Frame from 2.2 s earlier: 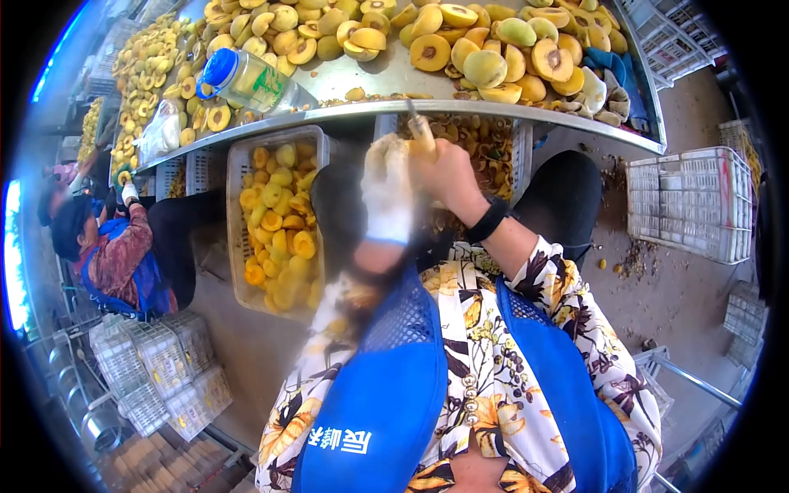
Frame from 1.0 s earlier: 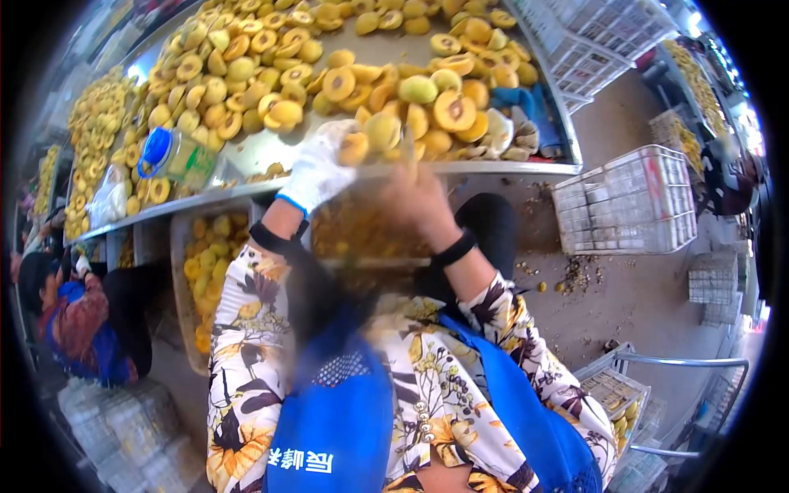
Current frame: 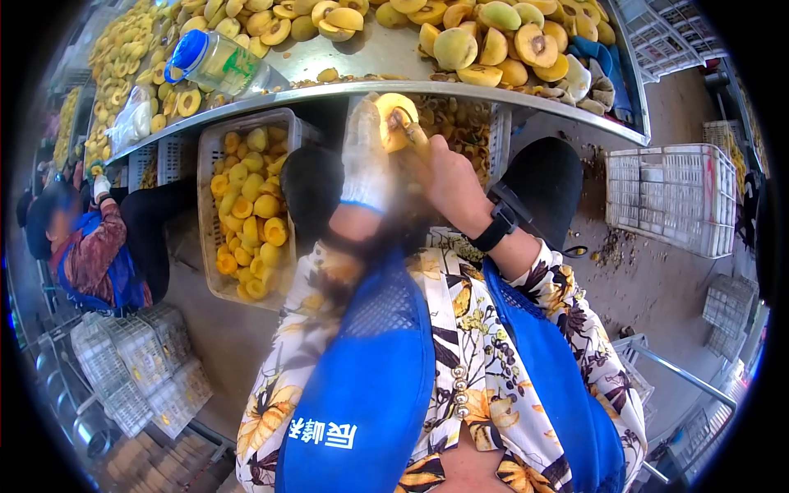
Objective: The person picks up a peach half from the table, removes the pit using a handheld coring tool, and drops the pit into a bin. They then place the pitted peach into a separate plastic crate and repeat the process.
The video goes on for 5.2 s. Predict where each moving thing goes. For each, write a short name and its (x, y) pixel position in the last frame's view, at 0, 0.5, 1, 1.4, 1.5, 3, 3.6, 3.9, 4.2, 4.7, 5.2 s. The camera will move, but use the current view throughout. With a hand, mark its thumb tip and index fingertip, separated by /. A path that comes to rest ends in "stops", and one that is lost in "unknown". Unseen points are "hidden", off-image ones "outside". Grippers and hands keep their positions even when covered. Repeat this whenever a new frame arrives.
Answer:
wooden-handled coring tool: (414, 134) (402, 148) (394, 162) (395, 136) (406, 156) (380, 131) (380, 157) (384, 145) (388, 158) (386, 163) (389, 168)
yellow peach half: (394, 121) (389, 124) (399, 132) (318, 129) (273, 155) hidden hidden hidden hidden hidden hidden
yellow peach half: hidden hidden hidden hidden hidden (350, 132) (356, 149) (365, 138) (374, 142) (378, 137) (397, 136)
left hand: (364, 106)/(380, 96) (354, 104)/(371, 97) (379, 107)/(381, 107) (285, 107)/(315, 109) (248, 132)/(257, 132) (309, 110)/(336, 100) (325, 106)/(356, 116) (326, 103)/(355, 106) (348, 97)/(375, 109) (356, 108)/(369, 109) (377, 105)/(387, 104)
right hand: (413, 162)/(432, 158) (395, 170)/(410, 172) (386, 197)/(385, 193) (389, 181)/(383, 177) (403, 177)/(398, 174) (372, 155)/(392, 148) (389, 183)/(402, 178) (390, 175)/(404, 172) (398, 185)/(407, 177) (381, 189)/(381, 190) (380, 201)/(377, 198)

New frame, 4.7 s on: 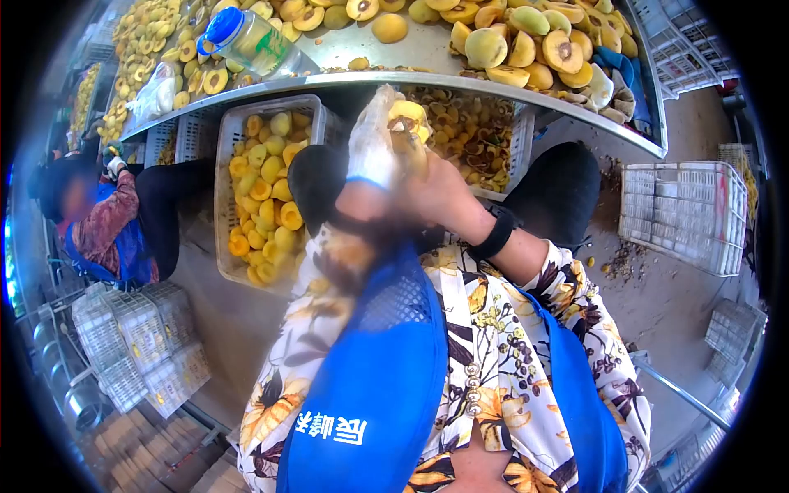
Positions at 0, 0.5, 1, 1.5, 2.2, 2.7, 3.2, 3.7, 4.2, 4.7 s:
wooden-handled coring tool: (414, 149) (417, 153) (458, 136) (425, 157) (394, 148) (390, 146) (403, 140) (443, 100) (426, 126) (413, 146)
yellow peach half: (408, 123) (427, 125) (241, 150) hidden hidden hidden hidden hidden hidden hidden
yellow peach half: (390, 27) (390, 27) (390, 27) (390, 27) (390, 27) (390, 27) (395, 25) (398, 59) (412, 109) (415, 115)
left hand: (389, 92)/(402, 95) (410, 93)/(419, 93) (216, 140)/(232, 138) (281, 147)/(271, 128) (259, 137)/(247, 122) (252, 129)/(247, 123) (382, 23)/(384, 6) (355, 28)/(385, 38) (375, 84)/(404, 84) (385, 89)/(397, 90)
right hand: (408, 174)/(407, 176) (406, 185)/(403, 183) (447, 154)/(442, 157) (415, 177)/(419, 177) (386, 167)/(391, 168) (383, 163)/(388, 160) (396, 157)/(407, 146) (435, 115)/(451, 109) (426, 154)/(444, 148) (407, 167)/(412, 165)

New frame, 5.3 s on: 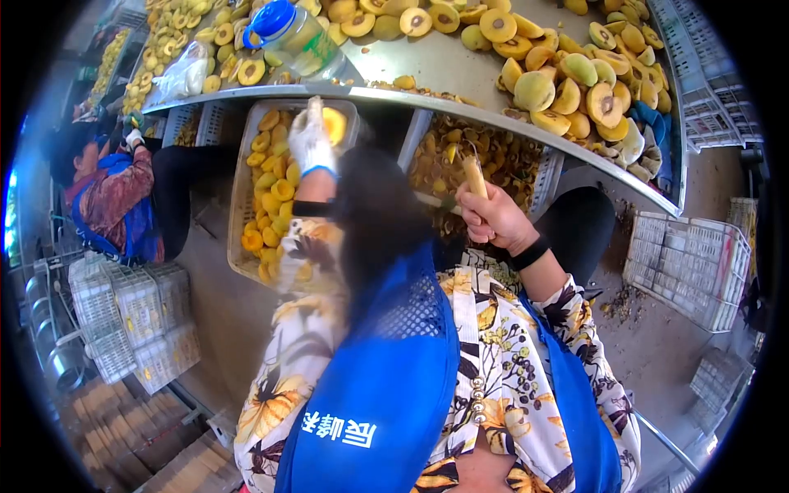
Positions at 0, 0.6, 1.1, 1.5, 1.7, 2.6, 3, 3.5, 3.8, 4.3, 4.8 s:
wooden-handled coring tool: (475, 175) (483, 181) (499, 161) (506, 90) (479, 122) (466, 176) (480, 166) (519, 171) (522, 112) (504, 134) (508, 131)
yellow peach half: hidden hidden (441, 21) (476, 90) (456, 116) (467, 143) hidden hidden hidden hidden hidden
yellow peach half: hidden hidden hidden hidden hidden hidden hidden (513, 66) (489, 101) (473, 145) (470, 145)
left hand: (310, 100)/(321, 109) (427, 15)/(422, 14) (442, 25)/(430, 8) (464, 85)/(470, 72) (435, 94)/(454, 98) (451, 110)/(466, 117) (328, 95)/(315, 93) (516, 65)/(504, 49) (486, 97)/(475, 72) (458, 85)/(481, 105) (448, 106)/(471, 114)
right hand: (463, 195)/(460, 197) (468, 201)/(471, 201) (487, 172)/(497, 160) (477, 107)/(491, 85) (469, 144)/(482, 129) (455, 196)/(451, 202) (471, 190)/(472, 191) (506, 184)/(512, 175) (495, 124)/(508, 107) (485, 151)/(487, 135) (495, 147)/(506, 125)

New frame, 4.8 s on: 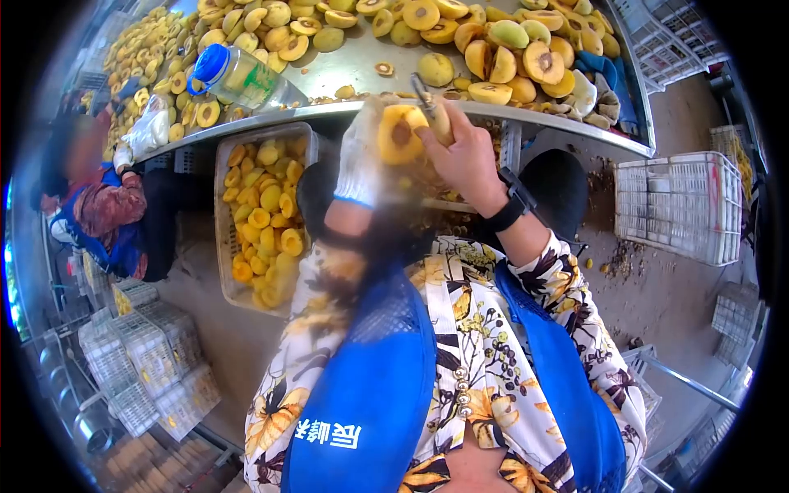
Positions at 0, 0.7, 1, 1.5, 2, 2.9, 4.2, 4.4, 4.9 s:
wooden-handled coring tool: (433, 111) (425, 141) (423, 146) (423, 150) (411, 169) (424, 162) (432, 139) (425, 143) (409, 157)
yellow peach half: (401, 134) (398, 130) (408, 132) (408, 125) (411, 142) (285, 156) hidden hidden hidden
greenish-yellow peach half: (435, 69) (435, 69) (435, 69) (435, 69) (435, 69) (435, 69) (426, 116) (425, 118) (408, 130)
left hand: (372, 104)/(398, 105) (365, 101)/(389, 100) (378, 106)/(394, 104) (373, 100)/(395, 104) (388, 112)/(398, 118) (260, 132)/(276, 133) (400, 101)/(407, 93) (406, 106)/(408, 97) (378, 105)/(393, 111)
right hand: (422, 130)/(430, 106) (422, 163)/(441, 159) (423, 169)/(441, 169) (413, 174)/(421, 174) (404, 193)/(407, 190) (419, 184)/(418, 181) (436, 165)/(448, 160) (430, 175)/(435, 173) (413, 185)/(415, 176)

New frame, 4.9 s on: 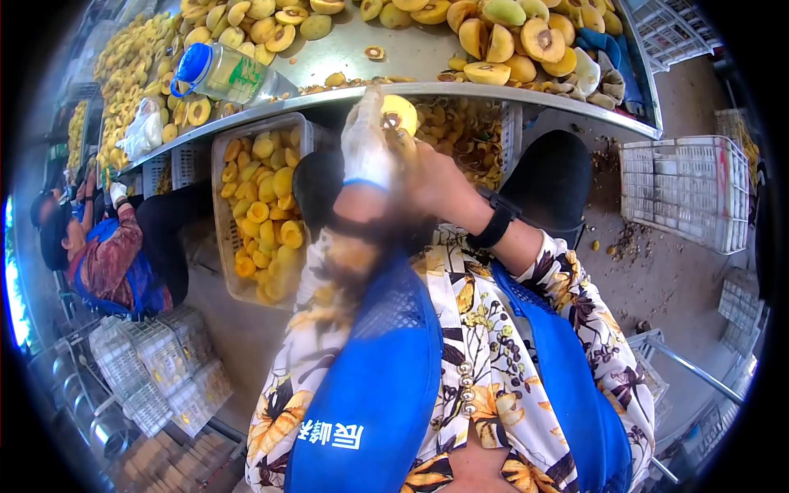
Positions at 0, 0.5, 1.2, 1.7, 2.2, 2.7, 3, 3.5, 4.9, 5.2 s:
wooden-handled coring tool: (403, 144) (420, 149) (442, 140) (456, 158) (508, 109) (442, 124) (442, 131) (434, 144) (417, 147) (445, 157)
greenish-yellow peach half: (397, 117) (422, 120) hidden hidden hidden hidden hidden hidden hidden hidden
orange-yellow peach half: (473, 38) (473, 38) (473, 38) (473, 38) (456, 48) (386, 131) (403, 138) (403, 133) (368, 121) hidden
left hand: (367, 92)/(384, 97) (398, 92)/(409, 98) (384, 50)/(372, 41) (460, 30)/(441, 22) (455, 47)/(441, 28) (358, 107)/(387, 101) (382, 115)/(403, 110) (366, 112)/(391, 105) (334, 101)/(366, 103) (288, 122)/(262, 119)
right hand: (408, 173)/(410, 164) (413, 182)/(412, 179) (442, 160)/(449, 158) (451, 170)/(457, 164) (485, 127)/(508, 106) (428, 147)/(428, 146) (431, 165)/(432, 166) (434, 167)/(450, 159) (415, 182)/(410, 180) (441, 175)/(447, 177)

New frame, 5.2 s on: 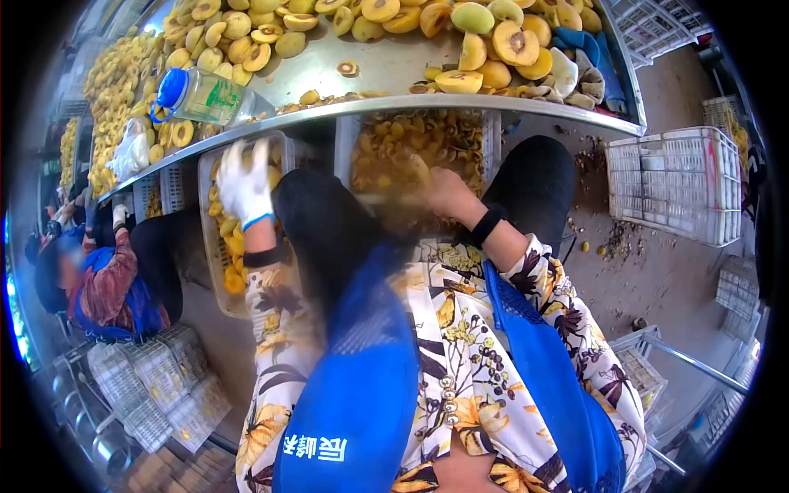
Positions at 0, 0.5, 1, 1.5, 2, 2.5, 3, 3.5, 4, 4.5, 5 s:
wooden-handled coring tool: (419, 170) (450, 175) (440, 108) (408, 155) (398, 166) (419, 138) (379, 161) (385, 164) (380, 172) (381, 176) (361, 187)
large yellow peach half: (459, 83) (468, 79) (405, 139) (375, 139) (386, 149) (367, 163) (354, 145) (368, 146) (356, 158) (363, 158) (349, 153)
left hand: (264, 144)/(239, 142) (481, 83)/(449, 63) (349, 109)/(395, 99) (335, 122)/(373, 114) (357, 129)/(374, 121) (342, 107)/(388, 134) (297, 122)/(342, 113) (309, 121)/(359, 113) (320, 106)/(363, 124) (329, 104)/(368, 127) (316, 132)/(328, 137)
right hand: (416, 189)/(422, 191) (449, 191)/(457, 182) (426, 130)/(418, 131) (407, 179)/(426, 172) (407, 194)/(419, 189) (400, 168)/(412, 138) (378, 185)/(394, 182) (391, 192)/(407, 183) (395, 200)/(406, 193) (394, 198)/(403, 192) (356, 209)/(358, 207)

